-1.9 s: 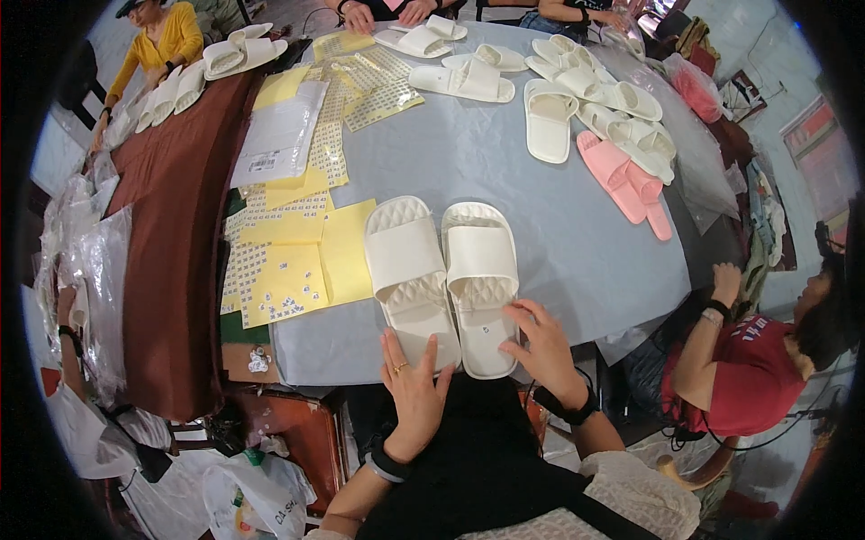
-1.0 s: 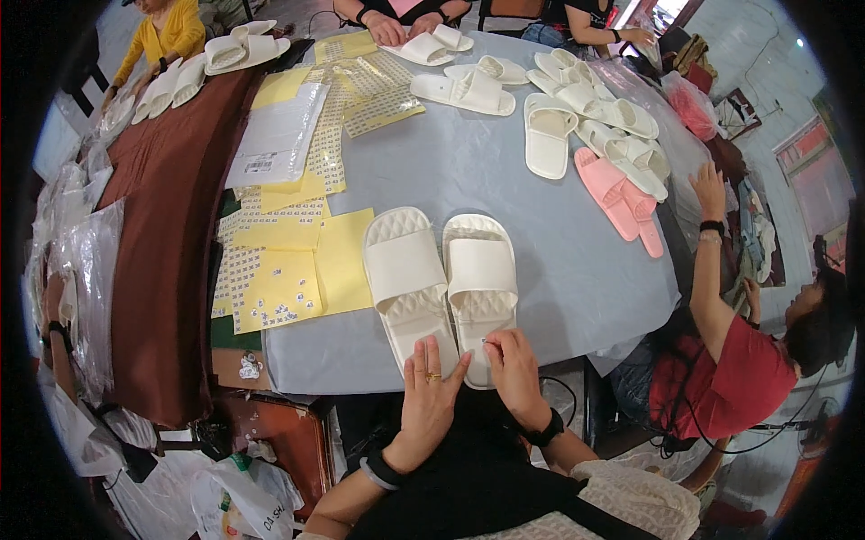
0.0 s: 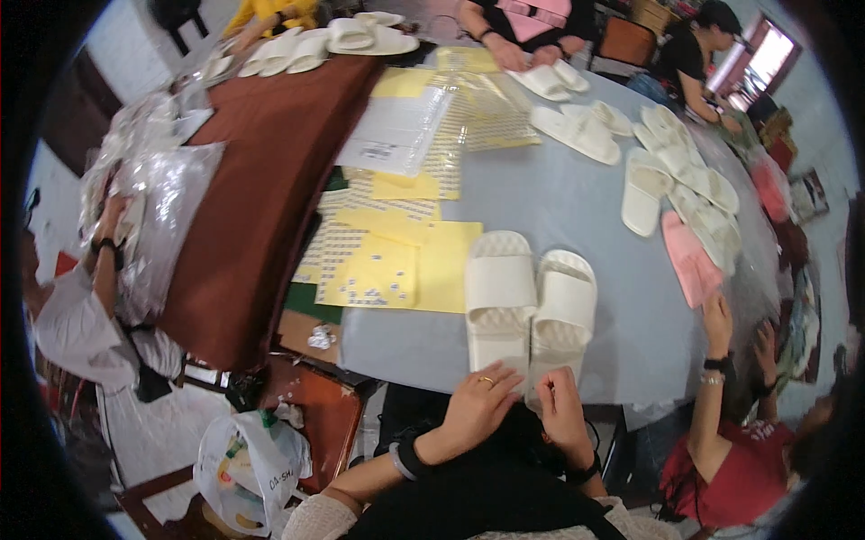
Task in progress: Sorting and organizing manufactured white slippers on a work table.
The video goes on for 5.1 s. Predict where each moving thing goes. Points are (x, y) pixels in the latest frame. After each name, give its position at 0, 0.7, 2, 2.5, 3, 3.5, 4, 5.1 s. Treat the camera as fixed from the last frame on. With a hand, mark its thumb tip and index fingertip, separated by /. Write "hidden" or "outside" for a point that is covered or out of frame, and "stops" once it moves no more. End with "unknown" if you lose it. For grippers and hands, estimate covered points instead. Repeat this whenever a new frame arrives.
left hand: (514, 396)/(521, 377) (405, 369)/(400, 366) (324, 339)/(313, 354) (323, 335)/(312, 343) (341, 290)/(339, 286) (328, 287)/(323, 286) (366, 280)/(360, 282) (399, 295)/(393, 292)
right hand: (539, 386)/(543, 385) (511, 382)/(513, 373) (516, 374)/(517, 370) (517, 375)/(519, 371) (526, 380)/(528, 375) (529, 382)/(532, 374) stops

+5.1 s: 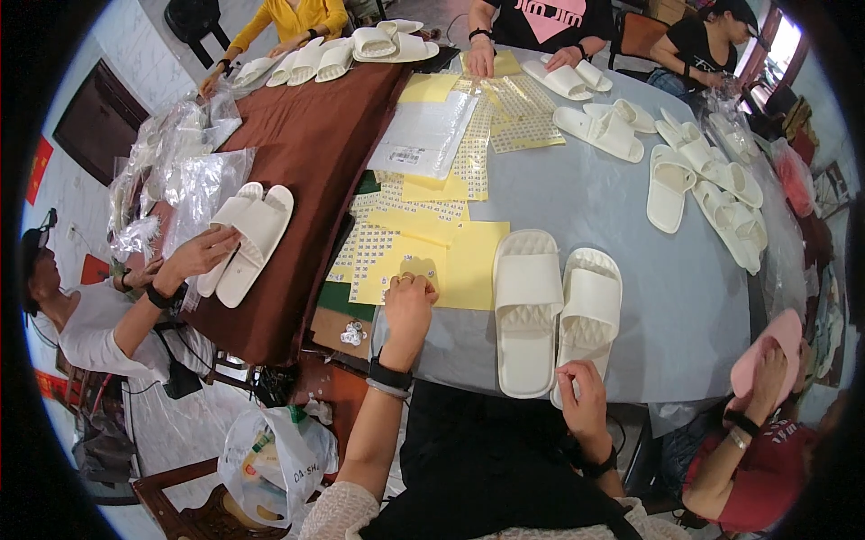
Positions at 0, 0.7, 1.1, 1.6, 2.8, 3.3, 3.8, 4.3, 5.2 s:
white slipper: (527, 309) (527, 309) (527, 309) (530, 305) (668, 279) (677, 292) stops
white slipper: (588, 321) (588, 321) (588, 321) (586, 326) (701, 264) (717, 290) stops
white slipper: (227, 232) (227, 232) (227, 232) (227, 232) (227, 232) (245, 221) (491, 265) (535, 311) (545, 320)
white slipper: (257, 244) (257, 244) (257, 244) (257, 244) (257, 244) (282, 227) (523, 345) (595, 329) (600, 331)
left hand: (432, 293)/(426, 290) (583, 376)/(581, 368) (578, 370)/(579, 353) (516, 383)/(513, 355) (294, 268)/(266, 249) (258, 217)/(256, 216) (520, 323)/(510, 292) (551, 361)/(555, 333) (533, 395)/(547, 368)
right hand: (561, 376)/(563, 373) (614, 364)/(615, 360) (608, 368)/(610, 363) (591, 370)/(597, 366) (680, 298)/(686, 286) (663, 338)/(668, 328) (534, 386)/(542, 357) (618, 352)/(628, 331) (591, 371)/(598, 370)

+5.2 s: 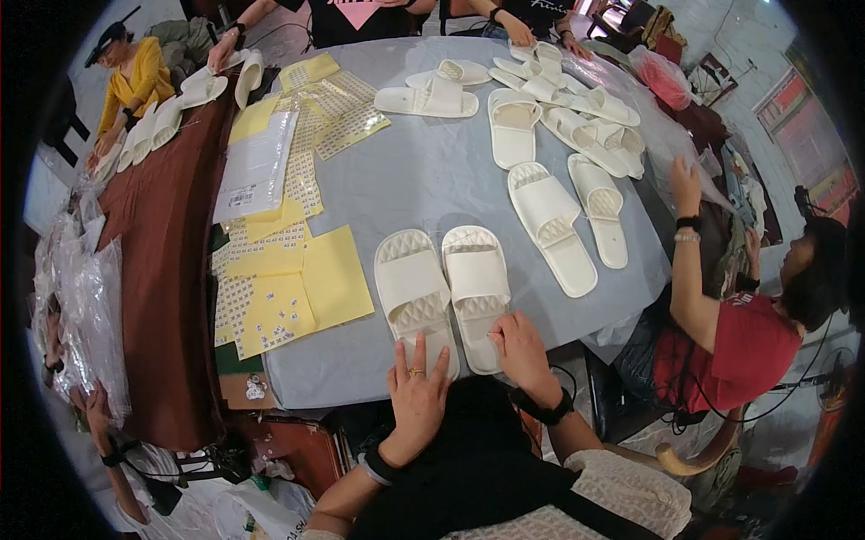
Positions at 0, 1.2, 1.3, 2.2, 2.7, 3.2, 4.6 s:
left hand: (445, 381)/(445, 351) (410, 381)/(404, 377) (357, 380)/(352, 380) (262, 387)/(261, 398) (262, 386)/(250, 393) (247, 397)/(247, 402) (366, 347)/(340, 317)
right hand: (493, 336)/(500, 332) (465, 357)/(463, 350) (476, 349)/(474, 342) (477, 358)/(480, 360) (629, 397)/(601, 402) (505, 401)/(515, 400) (510, 291)/(518, 265)

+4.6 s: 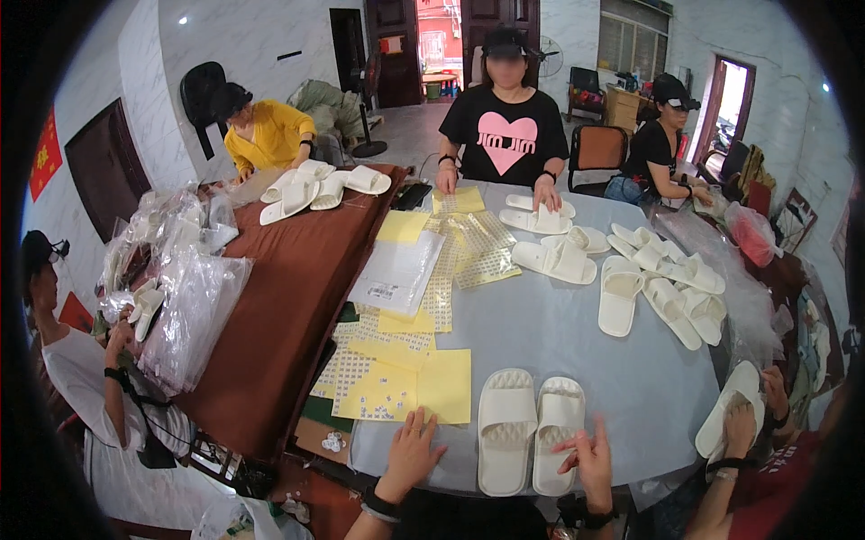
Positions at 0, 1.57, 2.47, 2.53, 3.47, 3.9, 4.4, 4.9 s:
left hand: (445, 448)/(433, 417) (415, 441)/(392, 414) (413, 406)/(393, 385) (425, 405)/(408, 384) (434, 399)/(427, 372) (450, 422)/(436, 388) (460, 450)/(442, 418) (445, 457)/(420, 432)
right hand: (584, 432)/(596, 414) (529, 456)/(527, 470) (524, 464)/(521, 474) (523, 464)/(520, 475) (523, 468)/(518, 476) (522, 466)/(517, 475) (551, 429)/(548, 433) (434, 407)/(432, 405)

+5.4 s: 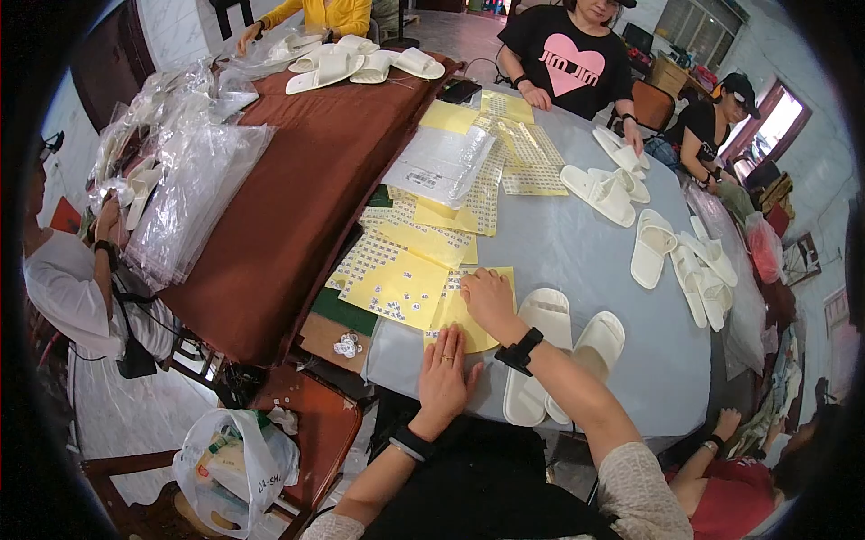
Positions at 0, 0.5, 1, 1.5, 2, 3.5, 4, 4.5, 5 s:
yellow sticker sheet: (469, 309) (471, 307) (475, 311) (475, 301) (476, 318) (490, 306) stops
left hand: (479, 364)/(459, 332) (478, 364)/(459, 333) (477, 368)/(458, 336) (464, 360)/(449, 328) (449, 357)/(433, 327) (530, 404)/(534, 390) (532, 403)/(529, 399) (523, 395)/(518, 390) (467, 346)/(458, 346)
right hand: (465, 292)/(466, 288) (462, 291)/(464, 284) (460, 292)/(463, 287) (451, 281)/(455, 275) (475, 298)/(480, 289) (552, 406)/(558, 401) (549, 410)/(557, 407) (552, 409)/(558, 404) (558, 397)/(561, 397)

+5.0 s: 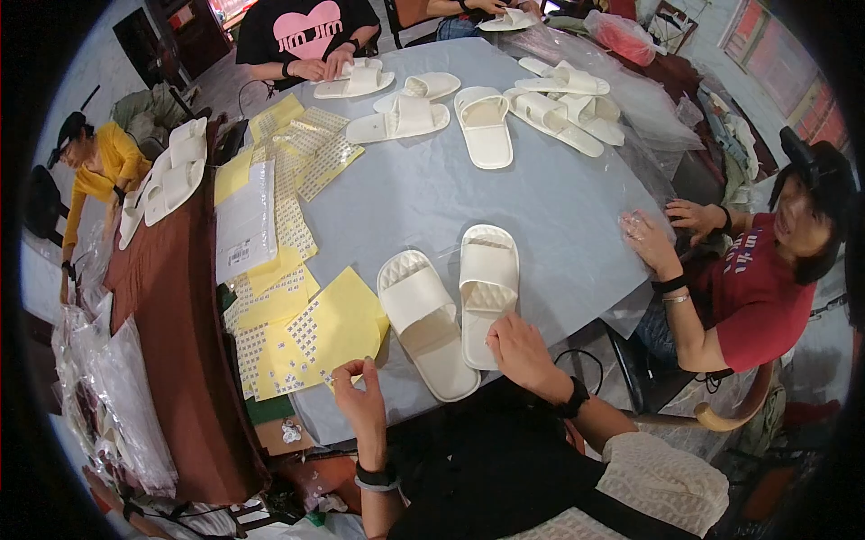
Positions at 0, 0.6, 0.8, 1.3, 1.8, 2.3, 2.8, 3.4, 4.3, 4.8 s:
white slipper: (426, 323) (426, 323) (426, 323) (426, 323) (440, 307) (558, 209) stops
white slipper: (489, 293) (489, 293) (489, 293) (489, 293) (491, 272) (598, 204) stops
yellow sticker sheet: (338, 327) (337, 329) (337, 329) (341, 328) (344, 328) (351, 330) (340, 328) (327, 354) (309, 334) (309, 334)
left hand: (368, 365)/(363, 369) (353, 360)/(346, 366) (355, 359)/(346, 366) (359, 360)/(337, 362) (353, 361)/(343, 367) (333, 394)/(325, 401) (352, 382)/(340, 385) (296, 395)/(310, 399) (350, 385)/(342, 382) (390, 369)/(381, 360)
right hand: (490, 341)/(495, 338) (487, 343)/(495, 332) (489, 343)/(496, 332) (490, 342)/(499, 333) (457, 321)/(465, 285) (523, 259)/(524, 235) (410, 348)/(389, 327) (397, 380)/(365, 354) (439, 395)/(421, 376) (408, 164)/(423, 138)

